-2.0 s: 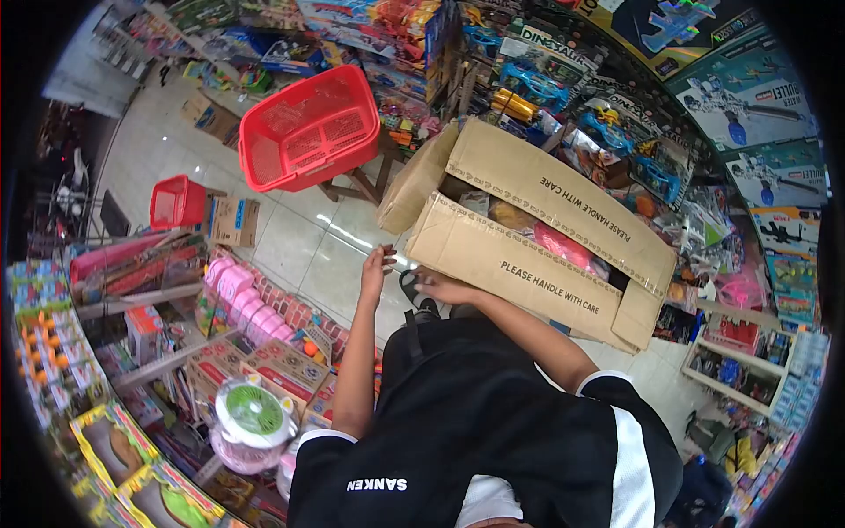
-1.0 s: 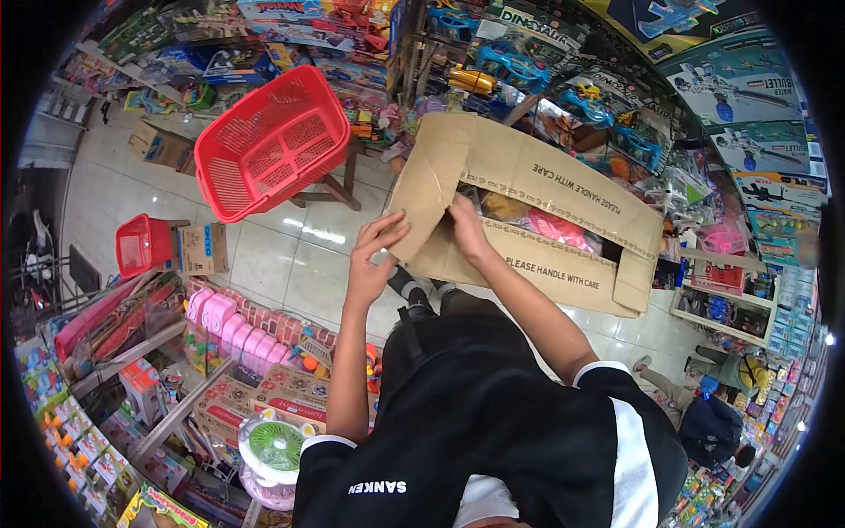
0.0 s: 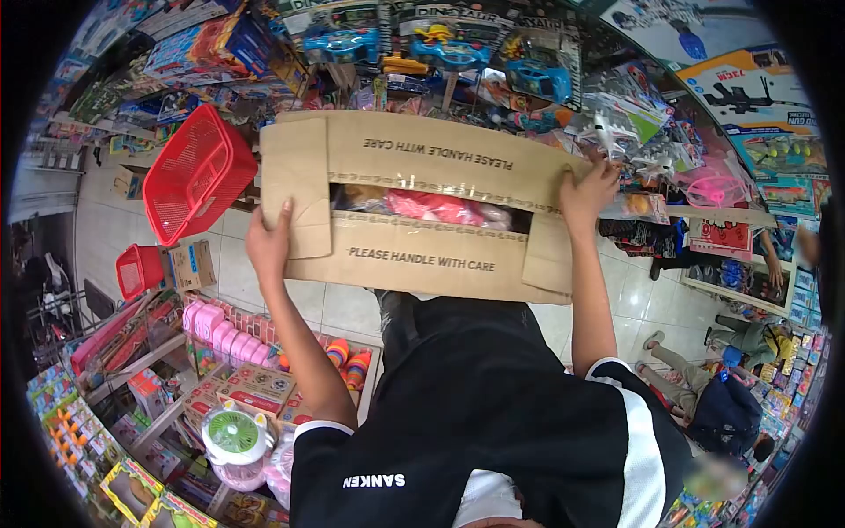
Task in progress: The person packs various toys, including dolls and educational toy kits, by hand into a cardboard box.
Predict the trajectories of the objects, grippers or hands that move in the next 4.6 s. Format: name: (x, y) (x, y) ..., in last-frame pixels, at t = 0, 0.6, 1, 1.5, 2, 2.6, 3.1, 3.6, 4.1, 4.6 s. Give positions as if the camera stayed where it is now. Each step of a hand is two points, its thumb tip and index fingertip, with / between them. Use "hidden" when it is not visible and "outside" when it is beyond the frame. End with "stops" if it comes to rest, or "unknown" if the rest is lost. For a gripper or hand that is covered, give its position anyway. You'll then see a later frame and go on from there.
cardboard box printed PLEASE HANDLE WITH CARE: (422, 207) (437, 235) (436, 254) (464, 297) (521, 330) (576, 315) (587, 281) (575, 269) (578, 267) (574, 252)
left hand: (291, 202)/(272, 206) (314, 286)/(284, 294) (319, 318)/(297, 319) (355, 365)/(339, 363) (423, 365)/(409, 362) (524, 336)/(509, 336) (555, 277)/(544, 279) (535, 280)/(531, 264) (551, 294)/(538, 280) (545, 349)/(536, 345)
right hand: (571, 167)/(593, 156) (567, 150)/(570, 140) (564, 166)/(561, 158) (600, 230)/(598, 226) (643, 304)/(639, 302) (664, 288)/(658, 290) (655, 265)/(652, 267) (635, 276)/(639, 264) (633, 283)/(639, 274) (616, 304)/(615, 299)

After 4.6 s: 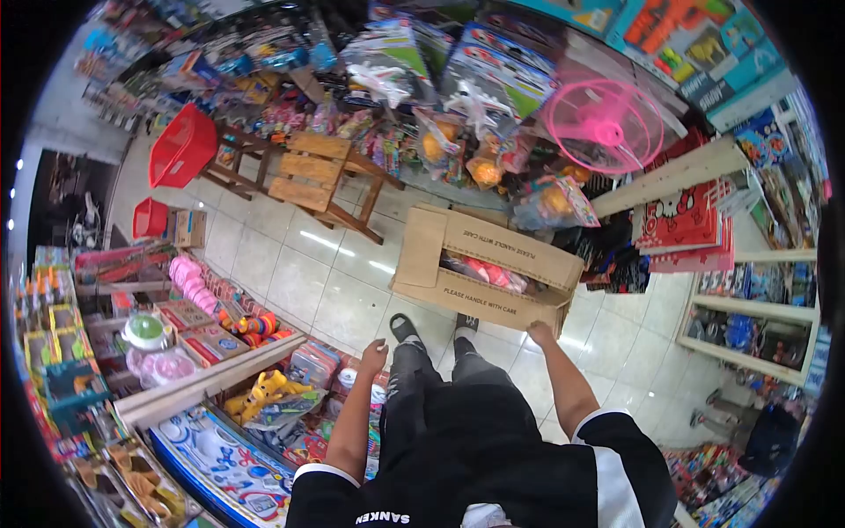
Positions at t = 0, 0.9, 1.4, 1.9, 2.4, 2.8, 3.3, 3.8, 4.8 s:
large red plastic basket: (182, 147) (182, 147) (182, 147) (182, 147) (182, 147) (182, 147) (182, 147) (182, 147) (173, 168)
left hand: (388, 345)/(384, 340) (334, 383)/(338, 383) (330, 393)/(336, 392) (289, 350)/(290, 351) (266, 340)/(272, 342) (240, 316)/(247, 317) (215, 282)/(222, 283) (195, 246)/(200, 248) (152, 203)/(151, 204)
right hand: (524, 328)/(529, 324) (407, 312)/(412, 315) (380, 294)/(386, 296) (307, 245)/(314, 248) (315, 238)/(321, 240) (278, 213)/(284, 215) (239, 196)/(245, 199) (252, 159)/(256, 157) (186, 135)/(187, 131)

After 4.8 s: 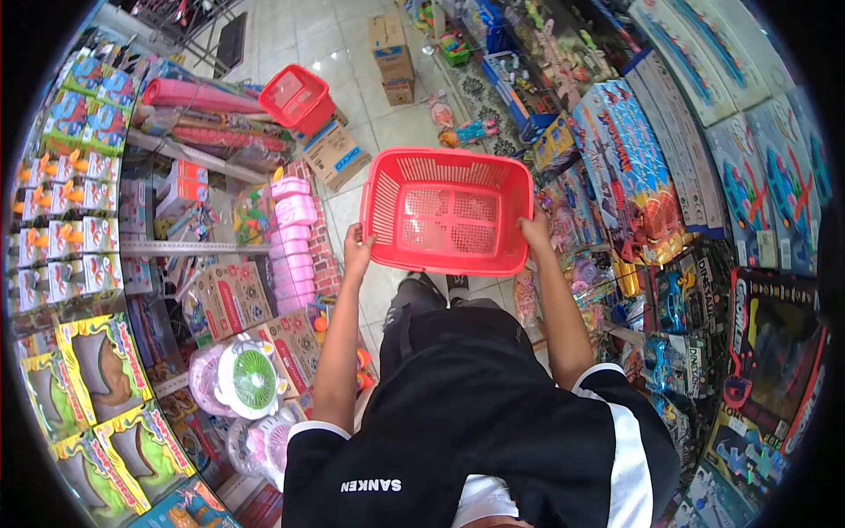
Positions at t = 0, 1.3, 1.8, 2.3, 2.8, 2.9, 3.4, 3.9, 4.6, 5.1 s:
large red plastic basket: (448, 211) (366, 161) (369, 91) (367, 53) (369, 18) (370, 15) (377, 11) stops
left hand: (374, 235)/(367, 225) (306, 176)/(307, 170) (315, 103)/(316, 94) (317, 64)/(317, 58) (323, 19)/(327, 24) (324, 13)/(329, 21) (326, 14)/(334, 23) (331, 59)/(338, 69) (314, 126)/(315, 135) (320, 143)/(317, 152)
right hand: (521, 222)/(521, 207) (428, 145)/(432, 142) (429, 79)/(433, 80) (421, 45)/(427, 44) (416, 4)/(418, 10) (419, 0)/(420, 6) outside/(426, 2) (442, 73)/(449, 78) (409, 105)/(412, 111) (418, 162)/(423, 170)

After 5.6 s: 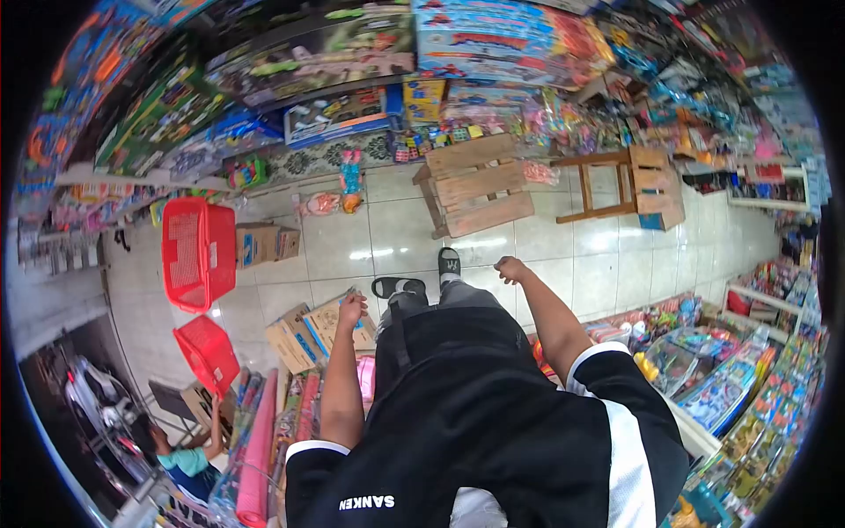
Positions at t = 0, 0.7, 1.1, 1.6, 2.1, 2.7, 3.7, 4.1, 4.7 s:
left hand: (359, 294)/(365, 298) (378, 280)/(381, 286) (380, 268)/(379, 276) (404, 270)/(402, 278) (455, 279)/(451, 286) (490, 284)/(483, 291) (529, 250)/(525, 258) (563, 243)/(560, 251) (572, 227)/(566, 236)
right hand: (493, 268)/(497, 269) (511, 302)/(509, 304) (513, 328)/(512, 331) (530, 328)/(529, 330) (553, 348)/(550, 350) (570, 351)/(565, 353) (629, 296)/(625, 299) (655, 275)/(652, 277) (664, 266)/(660, 268)

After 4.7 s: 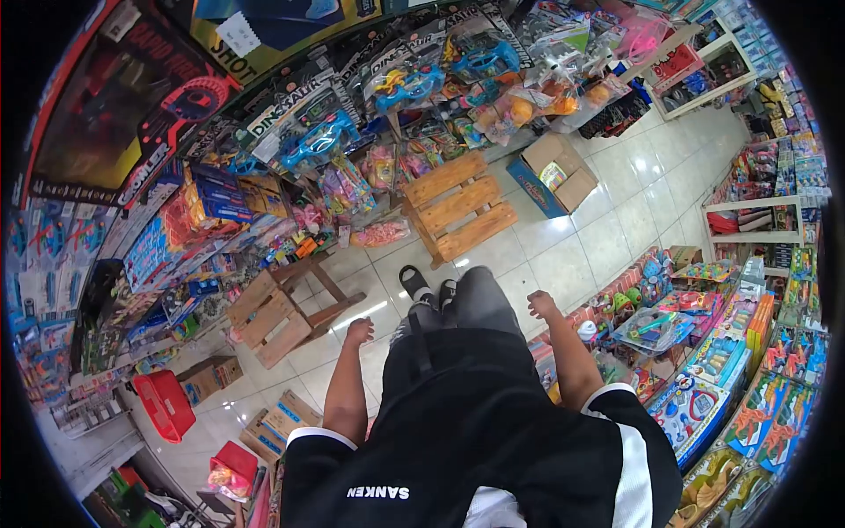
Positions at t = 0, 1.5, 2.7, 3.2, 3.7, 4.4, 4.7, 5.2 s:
left hand: (370, 316)/(373, 324) (348, 333)/(351, 340) (368, 427)/(374, 428) (361, 460)/(366, 459) (349, 467)/(354, 463) (297, 472)/(299, 468) (275, 471)/(281, 466) (267, 466)/(268, 463)
right hand: (527, 298)/(526, 298) (498, 319)/(498, 320) (480, 346)/(483, 348) (403, 367)/(409, 363) (333, 379)/(340, 373) (235, 419)/(237, 414) (238, 447)/(241, 439) (244, 453)/(247, 451)

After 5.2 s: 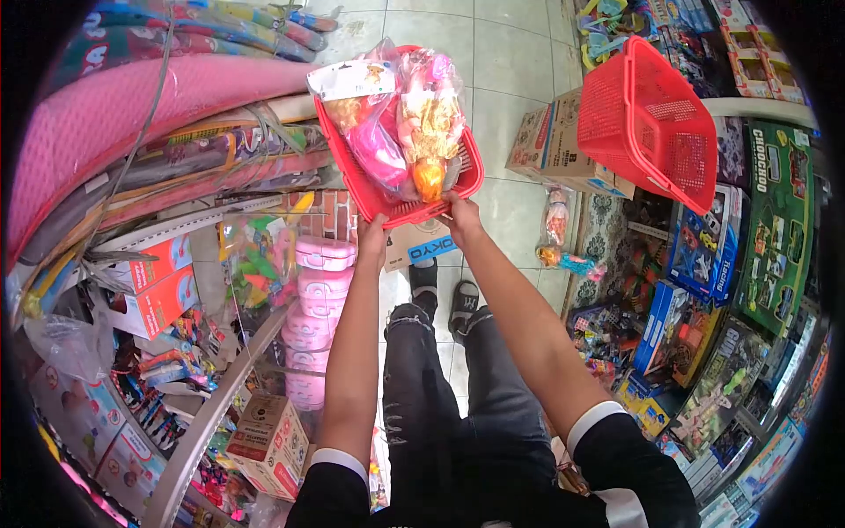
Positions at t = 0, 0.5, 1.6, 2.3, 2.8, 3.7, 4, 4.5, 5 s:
small red plastic basket: (397, 139) (463, 257) (598, 460) stops
open empty cardboard box: hidden hidden hidden (454, 222) (454, 222) (454, 222) (454, 222) (454, 222) (423, 230)
left hand: (383, 213)/(384, 210) (405, 328)/(404, 321) (588, 463)/(584, 458) (535, 404)/(523, 396) (542, 384)/(533, 378) (523, 427)/(514, 421) (470, 415)/(461, 411) (421, 378)/(415, 379) (357, 326)/(325, 315)
right hand: (447, 191)/(443, 193) (505, 328)/(525, 300) (560, 500)/(569, 498) (452, 469)/(446, 465) (434, 483)/(427, 477) (465, 490)/(459, 485) (493, 483)/(487, 479) (502, 452)/(498, 448) (488, 327)/(517, 306)

